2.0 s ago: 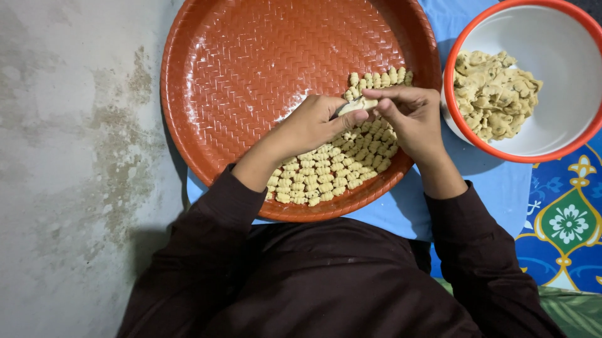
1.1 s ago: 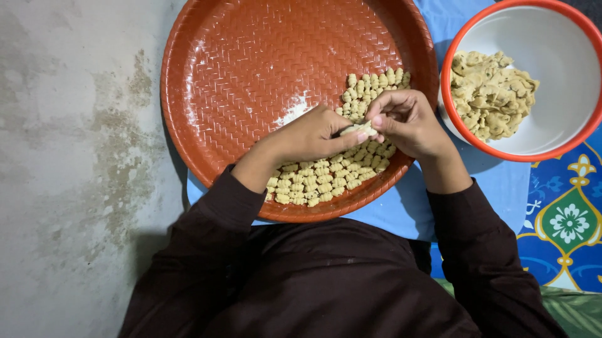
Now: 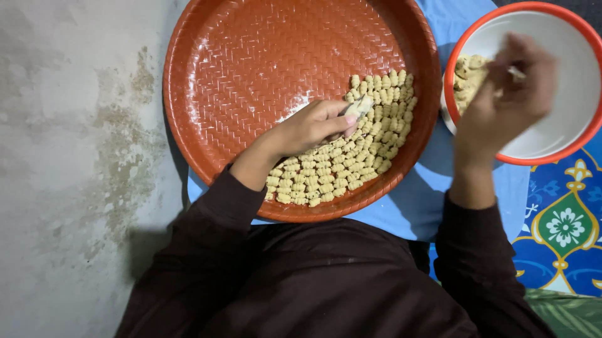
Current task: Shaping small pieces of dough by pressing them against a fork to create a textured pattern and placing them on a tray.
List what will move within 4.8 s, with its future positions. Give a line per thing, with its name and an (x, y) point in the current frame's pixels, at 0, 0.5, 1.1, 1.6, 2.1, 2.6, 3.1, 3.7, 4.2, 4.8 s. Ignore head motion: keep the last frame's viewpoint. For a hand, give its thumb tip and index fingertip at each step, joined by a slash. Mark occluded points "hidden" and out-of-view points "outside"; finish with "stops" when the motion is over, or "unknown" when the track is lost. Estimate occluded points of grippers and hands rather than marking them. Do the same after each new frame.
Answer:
metal fork: (342, 113) (347, 120) (342, 120) (342, 122) (343, 123) (345, 123) (345, 123) (346, 124) stops
small dough piece: (358, 109) (359, 116) (360, 100) (359, 101) (361, 100) (361, 103) (364, 102) (365, 101) (367, 102) (369, 99)
left hand: (353, 119)/(343, 136) (356, 124)/(352, 141) (348, 93)/(361, 115) (344, 94)/(354, 123) (345, 96)/(359, 116) (348, 96)/(353, 134) (351, 96)/(361, 123) (350, 99)/(356, 134) (352, 102)/(352, 141) (354, 103)/(351, 142)
right hand: (492, 61)/(499, 40) (374, 99)/(367, 94) (352, 119)/(362, 104) (357, 109)/(359, 106) (358, 111)/(359, 109) (365, 102)/(364, 100) (363, 105)/(368, 98) (363, 99)/(368, 93) (365, 97)/(368, 94) (376, 91)/(366, 89)

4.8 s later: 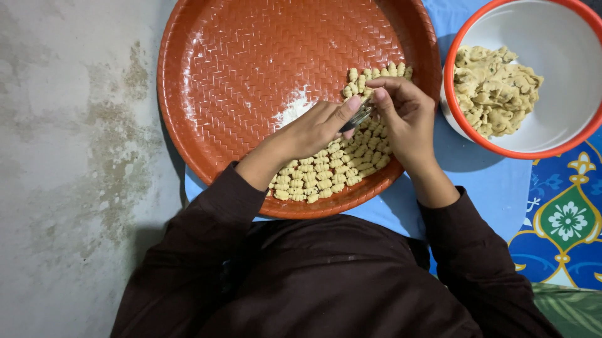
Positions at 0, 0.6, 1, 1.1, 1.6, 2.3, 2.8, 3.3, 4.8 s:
metal fork: (348, 125) (329, 94) (311, 76) (309, 76) (310, 76) (320, 89) (326, 93) (326, 94) (332, 119)
small dough piece: (370, 96) (383, 87) (356, 79) (342, 88) (339, 105) (340, 107) (340, 107) (340, 107) hidden
small dough piece: hidden hidden hidden hidden hidden hidden hidden (485, 89) (352, 99)
left hand: (354, 100)/(351, 140) (322, 74)/(332, 110) (301, 54)/(319, 88) (297, 52)/(317, 87) (297, 52)/(315, 87) (314, 65)/(325, 100) (320, 67)/(327, 105) (322, 67)/(327, 105) (335, 76)/(351, 125)
right hand: (376, 88)/(367, 86) (376, 91)/(376, 78) (358, 82)/(355, 72) (346, 90)/(341, 81) (347, 92)/(337, 94) (487, 92)/(464, 76) (489, 82)/(483, 75) (489, 86)/(496, 74) (360, 111)/(351, 108)

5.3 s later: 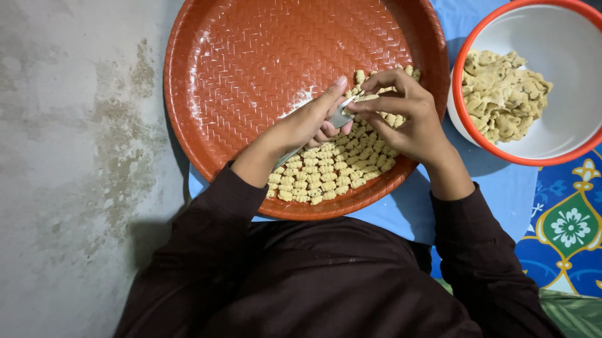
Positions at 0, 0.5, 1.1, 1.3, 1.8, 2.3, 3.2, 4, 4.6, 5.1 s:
metal fork: (335, 122) (336, 124) (334, 122) (338, 123) (345, 111) (344, 117) (342, 125) (348, 122) (349, 113) hidden
left hand: (339, 75)/(347, 132) (344, 89)/(347, 136) (347, 94)/(350, 133) (352, 103)/(351, 132) (356, 112)/(349, 134) (351, 114)/(342, 140) (349, 112)/(349, 132) (354, 116)/(356, 135) (353, 119)/(354, 136) (359, 109)/(350, 133)
right hand: (363, 110)/(354, 108) (359, 111)/(356, 108) (371, 107)/(358, 109) (365, 108)/(362, 99) (357, 113)/(358, 93) (359, 101)/(360, 106) (355, 105)/(358, 95) (353, 102)/(354, 94) (356, 103)/(358, 94) (361, 94)/(358, 88)

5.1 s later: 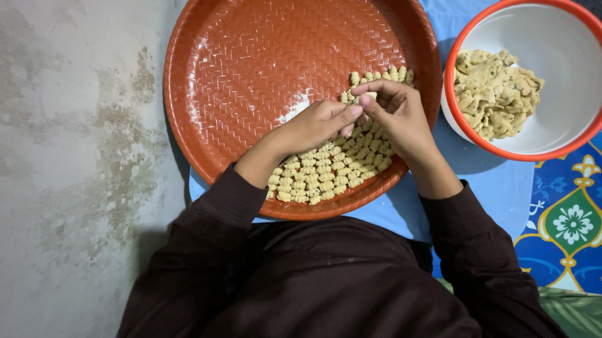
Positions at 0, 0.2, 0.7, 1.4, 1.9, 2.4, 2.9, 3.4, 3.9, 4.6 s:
metal fork: hidden hidden hidden (339, 122) (347, 115) (346, 118) (345, 122) (343, 126) (342, 131) (345, 134)
small dough piece: (365, 99) (365, 100) (366, 105) (360, 111) (364, 108) (361, 113) (361, 116) (362, 123) (364, 129) (367, 130)
left hand: (356, 112)/(348, 136) (357, 110)/(346, 136) (352, 120)/(346, 141) (354, 125)/(337, 143) (352, 123)/(337, 142) (352, 124)/(335, 140) (353, 128)/(334, 142) (355, 133)/(336, 146) (358, 141)/(336, 151) (365, 142)/(337, 153)
right hand: (358, 97)/(355, 91) (355, 102)/(356, 93) (354, 108)/(356, 103) (359, 99)/(356, 102) (353, 106)/(358, 99) (356, 104)/(360, 101) (362, 104)/(363, 102) (365, 109)/(369, 105) (380, 112)/(377, 111) (383, 106)/(378, 108)

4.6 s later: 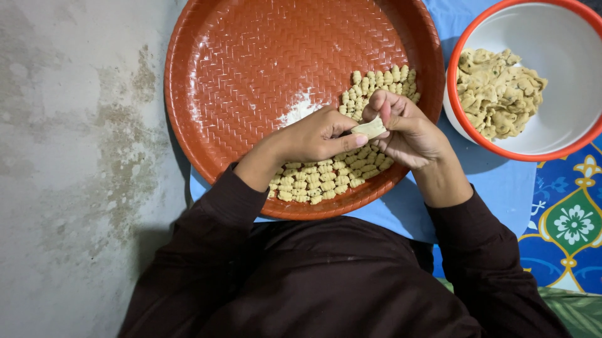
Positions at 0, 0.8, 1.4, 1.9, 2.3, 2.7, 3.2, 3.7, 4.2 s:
metal fork: (345, 133) (345, 127) (345, 113) (340, 124) stops
small dough piece: (368, 129) (365, 120) (361, 106) (360, 98) (358, 93) (357, 92) (356, 96) (356, 97) (357, 101)
small dough scrap: hidden (483, 63) (519, 78) stops
left hand: (366, 141)/(337, 152) (361, 137)/(343, 147) (356, 115)/(342, 135) (347, 94)/(350, 132) (340, 80)/(352, 126) stops
right hand: (384, 104)/(379, 106) (467, 59)/(483, 50) (545, 62)/(543, 58) (542, 51)/(541, 35) (364, 105)/(367, 99) (357, 98)/(357, 97) (359, 97)/(357, 94) (354, 102)/(360, 93) (351, 105)/(358, 95)

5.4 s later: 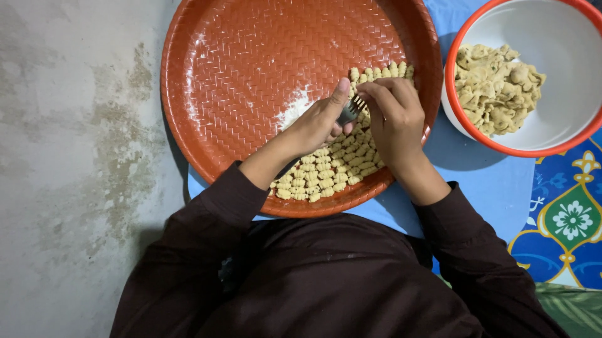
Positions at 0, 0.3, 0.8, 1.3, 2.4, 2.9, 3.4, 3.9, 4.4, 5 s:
metal fork: (344, 118) (345, 117) (345, 117) (340, 114) (338, 112) (307, 88) (304, 83) (304, 86) (304, 86) (312, 92)
small dough piece: (360, 97) (360, 97) (366, 93) (359, 95) (374, 81) (377, 77) (349, 61) (345, 72) stops
left hand: (342, 81)/(350, 131) (344, 83)/(349, 132) (345, 84)/(348, 133) (340, 77)/(347, 130) (338, 77)/(345, 125) (296, 51)/(316, 95) (289, 47)/(311, 94) (291, 50)/(311, 97) (292, 50)/(313, 96) (305, 57)/(320, 101)
right hand: (361, 88)/(360, 86) (357, 90)/(360, 86) (367, 83)/(367, 81) (352, 97)/(359, 93) (377, 78)/(372, 71) (380, 78)/(376, 70) (352, 62)/(347, 57) (348, 71)/(340, 64) (385, 60)/(375, 49) (497, 103)/(492, 84)

